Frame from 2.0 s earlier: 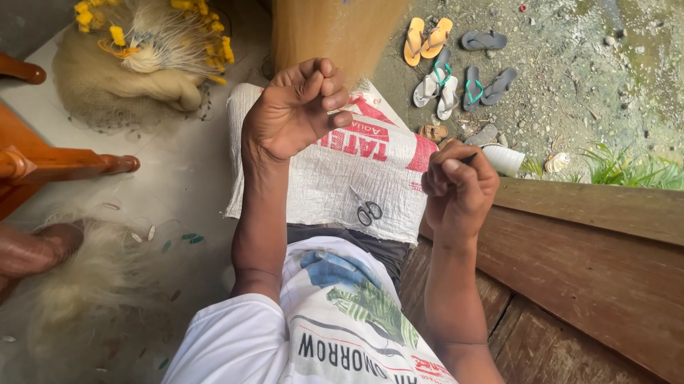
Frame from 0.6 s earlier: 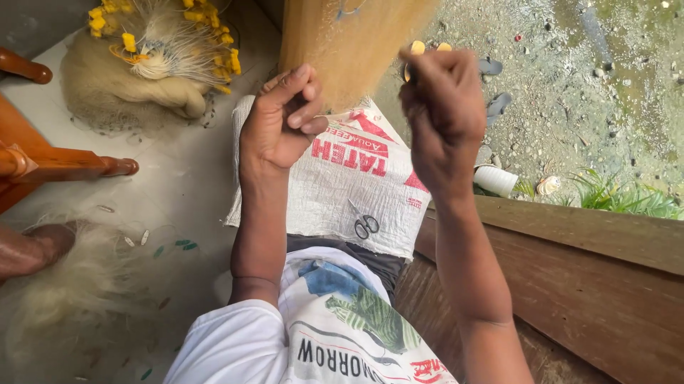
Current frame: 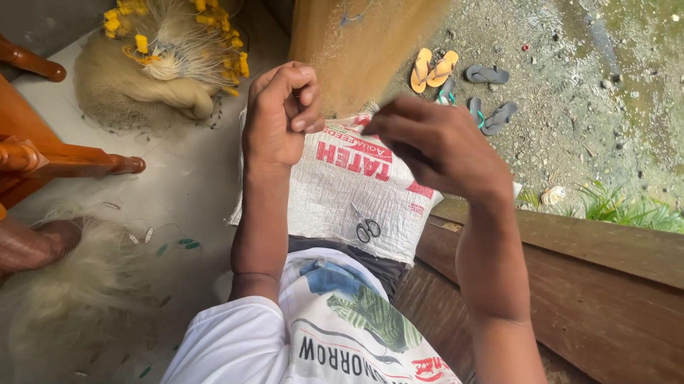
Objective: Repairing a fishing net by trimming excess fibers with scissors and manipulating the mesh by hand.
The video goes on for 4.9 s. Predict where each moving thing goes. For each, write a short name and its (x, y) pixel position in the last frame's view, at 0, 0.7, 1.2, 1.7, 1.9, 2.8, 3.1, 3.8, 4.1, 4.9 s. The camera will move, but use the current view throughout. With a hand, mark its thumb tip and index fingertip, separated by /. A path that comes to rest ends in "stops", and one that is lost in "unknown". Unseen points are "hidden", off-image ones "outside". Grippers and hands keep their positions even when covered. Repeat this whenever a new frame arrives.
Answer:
black netting needle: (382, 80) (343, 80) (348, 80) (354, 85) (350, 86) (368, 101) (414, 138) (356, 87) (362, 102) (351, 99)
golden fine-mesh fishing net: (358, 47) (344, 37) (345, 38) (347, 41) (347, 41) (345, 48) (345, 46) (341, 44) (339, 47) (336, 48)
left hand: (307, 73)/(298, 94) (314, 80)/(313, 92) (322, 81)/(319, 89) (321, 81)/(317, 88) (326, 85)/(325, 88) (336, 78)/(334, 84) (331, 82)/(329, 89) (333, 87)/(334, 96) (329, 85)/(329, 97) (334, 90)/(334, 98)
right hand: (386, 134)/(364, 133) (338, 78)/(343, 82) (351, 77)/(347, 75) (356, 81)/(355, 82) (352, 83)/(350, 79) (366, 110)/(373, 84) (431, 137)/(407, 125) (348, 86)/(357, 89) (358, 104)/(367, 109) (349, 100)/(355, 104)

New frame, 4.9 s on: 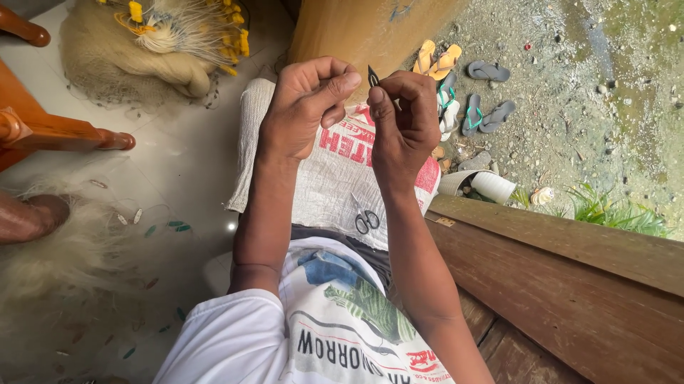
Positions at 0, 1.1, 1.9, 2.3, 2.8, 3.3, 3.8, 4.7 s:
black netting needle: (377, 87) (459, 117) (388, 155) (387, 162) (416, 173) (402, 189) (353, 213) (366, 195)
golden fine-mesh fishing net: (363, 32) (368, 29) (355, 29) (358, 29) (356, 32) (350, 31) (348, 39) (368, 43)
left hand: (357, 77)/(356, 85) (346, 54)/(344, 59) (337, 76)/(331, 83) (336, 79)/(334, 83) (335, 83)/(333, 87) (331, 83)/(329, 87) (344, 97)/(339, 100) (370, 67)/(379, 71)
right hand: (375, 89)/(381, 93) (446, 111)/(440, 109) (365, 142)/(367, 145) (364, 154)/(364, 155) (401, 167)/(399, 168) (385, 185)/(384, 181) (344, 203)/(335, 207) (349, 182)/(345, 186)

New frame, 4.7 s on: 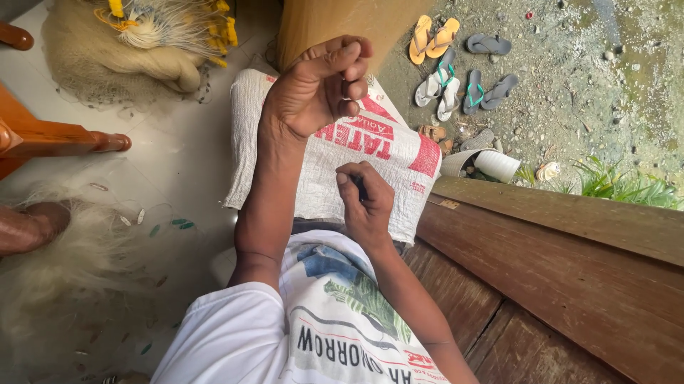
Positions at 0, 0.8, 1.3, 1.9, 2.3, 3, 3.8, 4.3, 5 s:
black netting needle: (360, 186) (380, 155) (388, 65) (355, 60) (347, 62) (373, 136) (369, 87) (364, 126) (348, 149)
golden fine-mesh fishing net: (351, 23) (331, 27) (326, 28) (320, 18) (330, 16) (345, 16) (343, 13) (339, 14) (330, 12)
left hand: (355, 50)/(366, 53) (328, 55)/(324, 57) (328, 54)/(328, 58) (317, 51)/(323, 56) (325, 58)/(336, 65) (318, 49)/(322, 57) (326, 59)/(333, 64) (335, 61)/(333, 67) (338, 62)/(327, 61)
right hand: (342, 174)/(339, 178) (376, 159)/(371, 140) (381, 58)/(372, 46) (353, 55)/(347, 57) (330, 64)/(319, 62) (391, 127)/(387, 119) (370, 86)/(358, 76) (353, 132)/(349, 121) (333, 165)/(324, 158)

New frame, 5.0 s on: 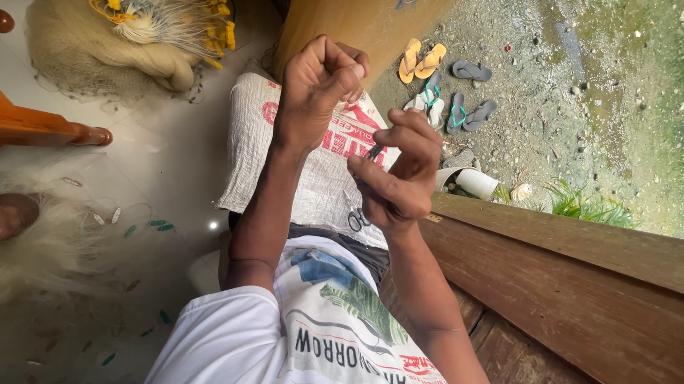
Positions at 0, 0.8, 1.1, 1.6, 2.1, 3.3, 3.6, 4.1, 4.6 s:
black netting needle: (373, 155) (400, 173) (420, 183) (410, 182) (431, 182) (396, 205) (412, 198) (424, 184) (463, 165)
golden fine-mesh fishing net: (357, 28) (346, 29) (342, 25) (331, 25) (332, 24) (332, 29) (341, 28) (350, 33) (363, 24)
left hand: (360, 74)/(349, 72) (354, 85)/(342, 89) (355, 79)/(339, 87) (346, 88)/(332, 91) (355, 79)/(332, 76) (348, 83)/(323, 76) (362, 75)/(337, 68) (361, 39)/(405, 81) (354, 37)/(354, 39)
right hand: (357, 169)/(350, 162) (383, 158)/(381, 159) (402, 175)/(400, 173) (393, 175)/(390, 171) (415, 178)/(409, 173) (377, 200)/(372, 205) (392, 190)/(388, 194) (406, 175)/(402, 178) (441, 163)/(439, 167)

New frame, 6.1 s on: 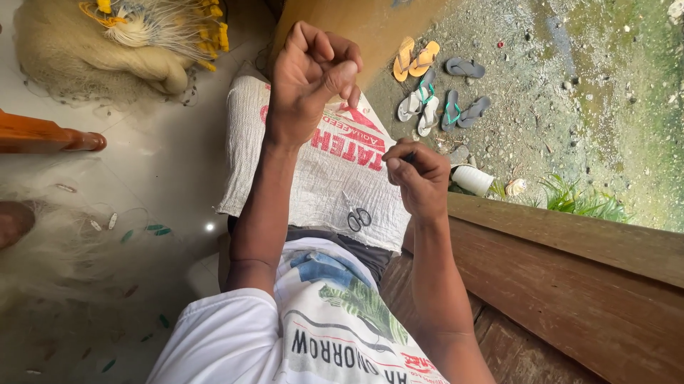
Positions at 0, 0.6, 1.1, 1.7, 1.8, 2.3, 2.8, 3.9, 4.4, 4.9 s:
black netting needle: (407, 159) (399, 204) (394, 213) (387, 221) (388, 221) (370, 215) (439, 204) (464, 182) (487, 152) (494, 152)
golden fine-mesh fishing net: (351, 23) (354, 28) (346, 36) (344, 40) (345, 37) (346, 40) (344, 41) (364, 25) (359, 28) (354, 26)
left hand: (352, 67)/(325, 60) (365, 92)/(330, 76) (363, 105)/(332, 96) (367, 120)/(341, 112) (371, 117)/(337, 106) (367, 128)/(338, 113) (360, 121)/(338, 108) (379, 81)/(341, 75) (369, 71)/(352, 59) (368, 41)/(375, 48)
right hand: (389, 161)/(386, 161) (379, 204)/(376, 202) (373, 214)/(369, 210) (363, 214)/(360, 215) (362, 213)/(359, 214) (359, 206)/(351, 214) (418, 205)/(415, 211) (441, 182)/(435, 186) (459, 152)/(456, 151) (468, 149)/(462, 148)

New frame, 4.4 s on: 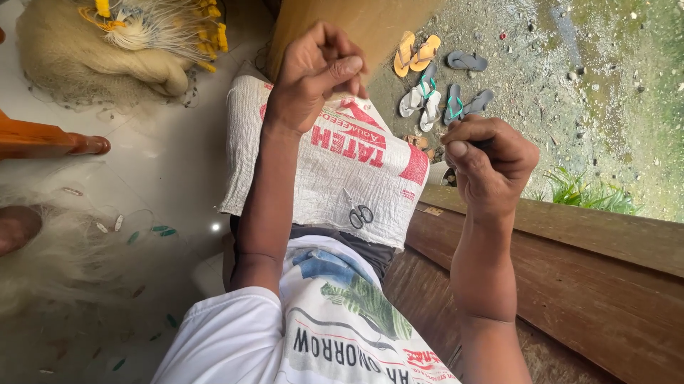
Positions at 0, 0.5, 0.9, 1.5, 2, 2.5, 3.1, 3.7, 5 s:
black netting needle: (481, 144) (488, 143) (540, 59) (420, 164) (394, 189) (394, 145) (393, 99) (379, 84) (490, 94)
golden fine-mesh fishing net: (348, 21) (345, 20) (342, 14) (350, 20) (356, 21) (363, 11) (352, 19) (347, 20) (336, 17)
left hand: (361, 65)/(343, 53) (359, 34)/(367, 41) (344, 38)/(347, 47) (343, 47)/(326, 49) (363, 69)/(329, 69) (334, 59)/(325, 53) (352, 83)/(313, 60) (360, 90)/(320, 64) (355, 76)/(320, 52)
right hand: (453, 144)/(450, 144) (462, 141)/(457, 141) (512, 59)/(508, 72) (389, 160)/(387, 163) (368, 183)/(361, 182) (312, 58)/(300, 35) (389, 102)/(383, 83) (386, 85)/(379, 77) (522, 100)/(484, 75)

